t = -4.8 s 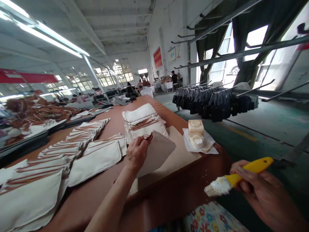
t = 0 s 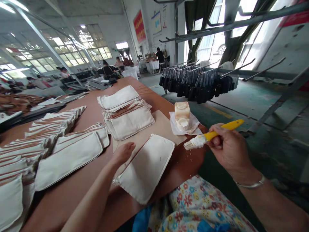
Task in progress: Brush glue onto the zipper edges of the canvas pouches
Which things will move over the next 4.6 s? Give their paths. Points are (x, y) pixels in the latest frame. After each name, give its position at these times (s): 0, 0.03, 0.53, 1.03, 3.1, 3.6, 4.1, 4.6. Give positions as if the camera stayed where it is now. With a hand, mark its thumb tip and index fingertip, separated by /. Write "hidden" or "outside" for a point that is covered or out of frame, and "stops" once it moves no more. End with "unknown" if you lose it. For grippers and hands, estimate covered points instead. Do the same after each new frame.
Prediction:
yellow-handled glue brush: (210, 136) (207, 136) (194, 135) (193, 132) hidden hidden (198, 140) (207, 145)
white canvas pouch with brown zipper: (146, 168) (147, 167) (153, 174) (158, 178) (113, 171) (69, 165) stops
white canvas pouch with brown zipper: (132, 122) (132, 122) (132, 122) (132, 122) (132, 122) (132, 122) (135, 120) (139, 123)
left hand: (138, 143)/(138, 147) (138, 143)/(138, 147) (155, 142)/(152, 144) (168, 151)/(167, 149) (108, 148)/(103, 152) (128, 116)/(127, 114) (135, 113)/(134, 113) (140, 120)/(141, 119)
right hand: (214, 127)/(215, 133) (210, 128)/(211, 133) (195, 127)/(197, 131) (194, 125)/(194, 130) unknown

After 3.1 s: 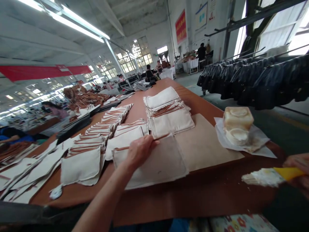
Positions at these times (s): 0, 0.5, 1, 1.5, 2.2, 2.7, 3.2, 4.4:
yellow-handled glue brush: hidden hidden (277, 163) outside outside outside outside outside
white canvas pouch with brown zipper: (152, 162) (122, 147) stops
white canvas pouch with brown zipper: (172, 122) (172, 122) (176, 119) (181, 123) (198, 133) outside (236, 231) (195, 188)
left hand: (156, 142)/(150, 145) (169, 114)/(168, 112) (176, 112)/(175, 112) (183, 120)/(183, 120) (204, 125)/(205, 123) (247, 211)/(234, 197) (253, 205)/(257, 193) (254, 209)/(253, 205)

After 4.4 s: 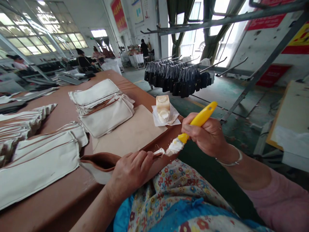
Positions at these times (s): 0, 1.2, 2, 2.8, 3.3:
yellow-handled glue brush: (185, 136) (180, 121) (163, 127) (165, 125) (170, 131)
white canvas pouch with brown zipper: (116, 169) (128, 165) (131, 170) (139, 171) (126, 166)
left hand: (152, 161)/(152, 158) (123, 142)/(124, 141) (142, 143)/(143, 143) (146, 152)/(147, 153) (148, 155)/(148, 156)
right hand: (180, 127)/(182, 135) (183, 114)/(183, 119) (163, 121)/(163, 126) (165, 118)/(165, 123) (169, 127)/(168, 134)

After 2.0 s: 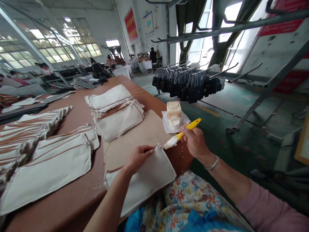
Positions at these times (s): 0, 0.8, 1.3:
yellow-handled glue brush: (180, 135) (183, 133) (193, 142)
white canvas pouch with brown zipper: (144, 179) (155, 182) (142, 175)
left hand: (156, 151)/(156, 150) (163, 161)/(162, 162) (165, 165)/(165, 166)
right hand: (180, 129)/(180, 134) (184, 126)/(183, 131) (192, 138)/(190, 144)

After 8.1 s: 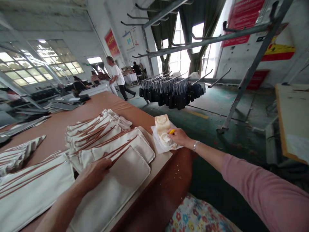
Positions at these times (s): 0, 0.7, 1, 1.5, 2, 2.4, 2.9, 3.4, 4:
yellow-handled glue brush: (172, 132) (178, 139) (178, 144) (161, 155) (166, 159) (167, 162) (206, 145) (211, 149) (167, 170)
white canvas pouch with brown zipper: (110, 190) (122, 188) (121, 193) (128, 204) (128, 208) (128, 210) (129, 184) outside (119, 222)
left hand: (106, 172)/(107, 172) (129, 158)/(127, 166) (131, 166)/(127, 164) (137, 186)/(141, 180) (140, 196)/(143, 192) (140, 202)/(141, 198) (107, 183)/(108, 182) (86, 231)/(87, 230) (123, 182)/(122, 180)
right hand: (169, 134)/(168, 135) (179, 136)/(178, 138) (179, 138)/(178, 141) (163, 149)/(165, 156) (166, 151)/(169, 159) (163, 157)/(167, 163) (211, 134)/(212, 141) (212, 141)/(214, 145) (166, 160)/(170, 166)

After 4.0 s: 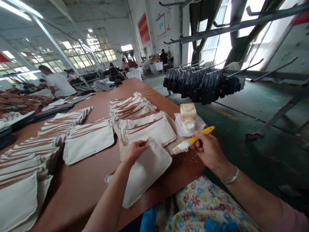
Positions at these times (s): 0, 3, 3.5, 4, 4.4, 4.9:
yellow-handled glue brush: (193, 140) hidden (212, 147) (228, 149) (211, 130) (203, 138)
white canvas pouch with brown zipper: (142, 171) (90, 145) stops
white canvas pouch with brown zipper: (152, 132) (152, 132) (152, 133) (159, 138) (182, 170) (194, 191)
left hand: (149, 145)/(148, 145) (141, 122)/(140, 122) (159, 122)/(156, 121) (160, 129)/(160, 127) (174, 144)/(177, 140) (180, 158)/(183, 155)

